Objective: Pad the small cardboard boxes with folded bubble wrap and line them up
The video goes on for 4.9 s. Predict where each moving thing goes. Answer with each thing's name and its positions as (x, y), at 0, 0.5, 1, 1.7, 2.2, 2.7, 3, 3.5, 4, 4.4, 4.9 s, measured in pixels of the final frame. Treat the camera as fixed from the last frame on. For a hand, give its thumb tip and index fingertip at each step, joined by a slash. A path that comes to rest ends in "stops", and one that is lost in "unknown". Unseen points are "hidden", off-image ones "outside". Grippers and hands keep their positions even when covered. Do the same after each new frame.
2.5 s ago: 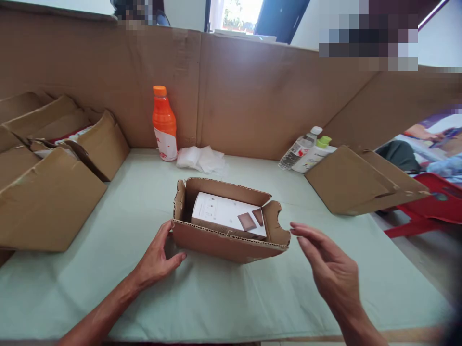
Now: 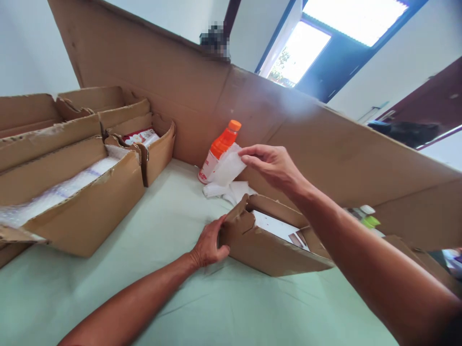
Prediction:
bubble wrap strip: (227, 166) (215, 267) (199, 310) (181, 267) (184, 259) (181, 273) (186, 261) (186, 257) (189, 267) (187, 279) (182, 282)
left hand: (226, 250)/(227, 217) (219, 257)/(229, 260) (221, 282)/(219, 279) (195, 225)/(198, 223) (192, 217)/(196, 212) (182, 246)/(191, 227) outside/(169, 318) (163, 328)/(175, 301) (164, 330)/(176, 304) (163, 344)/(178, 314) outside/(181, 321)
right hand: (241, 159)/(236, 160) (266, 300)/(258, 291) (259, 343)/(250, 331) outside outside/(187, 332) outside outside/(180, 344) outside outside/(193, 338) outside/(192, 334) outside/(188, 328)

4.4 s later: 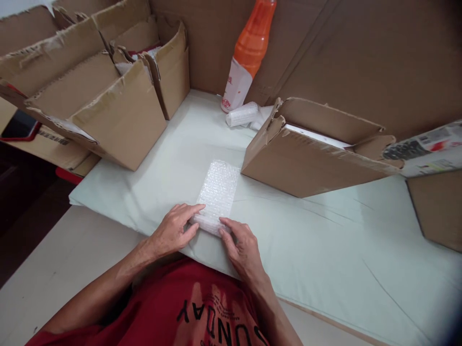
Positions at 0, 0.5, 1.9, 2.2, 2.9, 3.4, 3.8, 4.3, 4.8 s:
small cardboard box with white carton inside: (316, 152) (316, 152) (316, 152) (316, 152) (312, 155) (312, 156) (312, 157) (305, 158) (308, 156)
bubble wrap strip: (217, 198) (213, 199) (210, 218) (221, 220) (324, 108) (302, 109) (293, 124) hidden hidden
left hand: (197, 221)/(207, 206) (195, 224)/(208, 209) (205, 219)/(196, 191) (217, 223)/(211, 191) (256, 178)/(256, 147) (255, 179)/(257, 148) stops
right hand: (223, 228)/(218, 219) (220, 228)/(215, 216) (219, 229)/(219, 214) (224, 231)/(223, 220) (332, 106)/(328, 118) (306, 113)/(311, 118) (284, 119)/(281, 126) (279, 119)/(275, 124) (277, 123)/(273, 128)

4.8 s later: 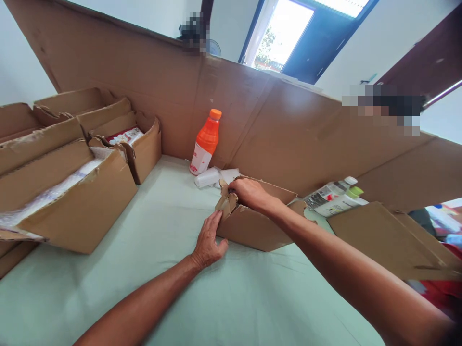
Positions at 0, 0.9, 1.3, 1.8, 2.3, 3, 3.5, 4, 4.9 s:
small cardboard box with white carton inside: (258, 219) (281, 229) (209, 236) (165, 170) (160, 151) (162, 156) stops
small cardboard box with white carton inside: (386, 240) (386, 240) (386, 240) (386, 240) (386, 240) (386, 240) (386, 240) (356, 262) (290, 312)
left hand: (223, 241)/(223, 211) (240, 244)/(233, 213) (173, 287)/(160, 249) (171, 215)/(161, 195) (166, 192)/(160, 179) (169, 199)/(161, 187) (234, 310)/(245, 286) outside (231, 306)/(228, 269)
right hand: (232, 193)/(230, 194) (290, 246)/(290, 239) (235, 238)/(233, 224) (173, 212)/(182, 186) (169, 187)/(173, 174) (170, 265)/(172, 244) (391, 241)/(389, 237) unknown

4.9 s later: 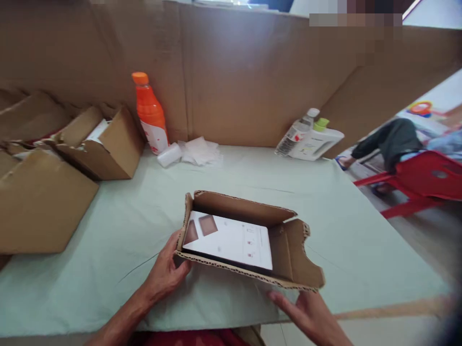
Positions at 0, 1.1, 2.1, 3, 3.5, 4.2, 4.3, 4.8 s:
small cardboard box with white carton inside: (245, 245) (202, 186) hidden (196, 161) stops
bubble wrap strip: (170, 155) (170, 155) (170, 155) (251, 204) (252, 201) (225, 216) (227, 220) (214, 260)
left hand: (193, 255)/(191, 227) (165, 214)/(157, 198) unknown
right hand: (275, 281)/(274, 256) (172, 145)/(175, 148) (252, 229)/(249, 216) (259, 200)/(258, 195) (243, 217)/(241, 211) (226, 219)/(219, 214) (230, 216)/(225, 209) (240, 252)/(231, 235)

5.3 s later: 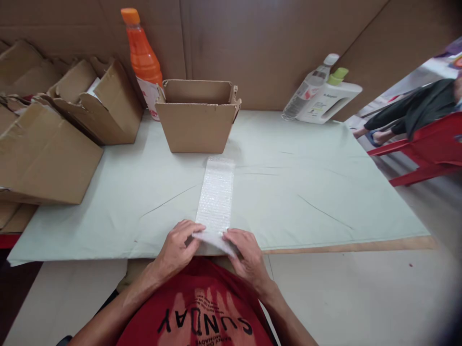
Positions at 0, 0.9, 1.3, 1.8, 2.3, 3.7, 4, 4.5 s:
small cardboard box with white carton inside: (198, 117) (198, 117) (198, 117) (198, 117) (198, 117) (198, 117) (198, 117) (200, 147)
bubble wrap strip: (216, 205) (214, 216) (214, 212) (208, 227) (207, 235) (214, 229) (226, 215) (281, 188)
left hand: (197, 237)/(206, 231) (196, 247)/(202, 230) (196, 230)/(200, 219) (192, 243)/(200, 226) (189, 241)/(193, 224) (201, 233)/(207, 201) (184, 126)/(193, 104) (171, 158)/(186, 160)
right hand: (231, 247)/(222, 234) (224, 244)/(216, 239) (222, 251)/(214, 240) (221, 253)/(217, 239) (216, 245)/(211, 234) (221, 222)/(218, 213) (236, 207)/(235, 206) (298, 185)/(301, 175)

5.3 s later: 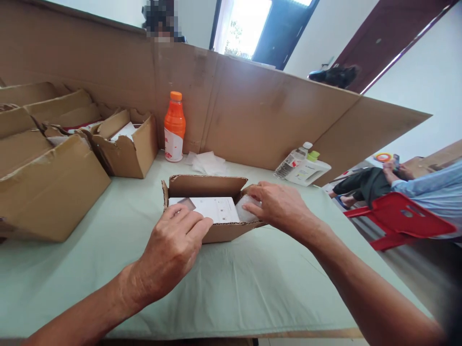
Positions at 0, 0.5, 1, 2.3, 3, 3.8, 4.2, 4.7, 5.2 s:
small cardboard box with white carton inside: (211, 210) (214, 209) (230, 208) (95, 184) (82, 188) stops
bubble wrap strip: (248, 209) (119, 153) stops
left hand: (196, 225)/(210, 226) (173, 244)/(179, 222) (196, 257)/(183, 221) (112, 253)/(89, 231) (133, 254)/(134, 229) (215, 275)/(223, 248) (219, 266)/(229, 259) (219, 269)/(229, 263) (219, 271)/(228, 263)
right hand: (250, 200)/(253, 203) (276, 209)/(271, 209) (250, 227)/(248, 223) (139, 215)/(134, 191) (133, 250)/(126, 231) (192, 211)/(184, 209) (202, 171)/(205, 163) (216, 165)/(214, 162) (207, 173)/(204, 167)

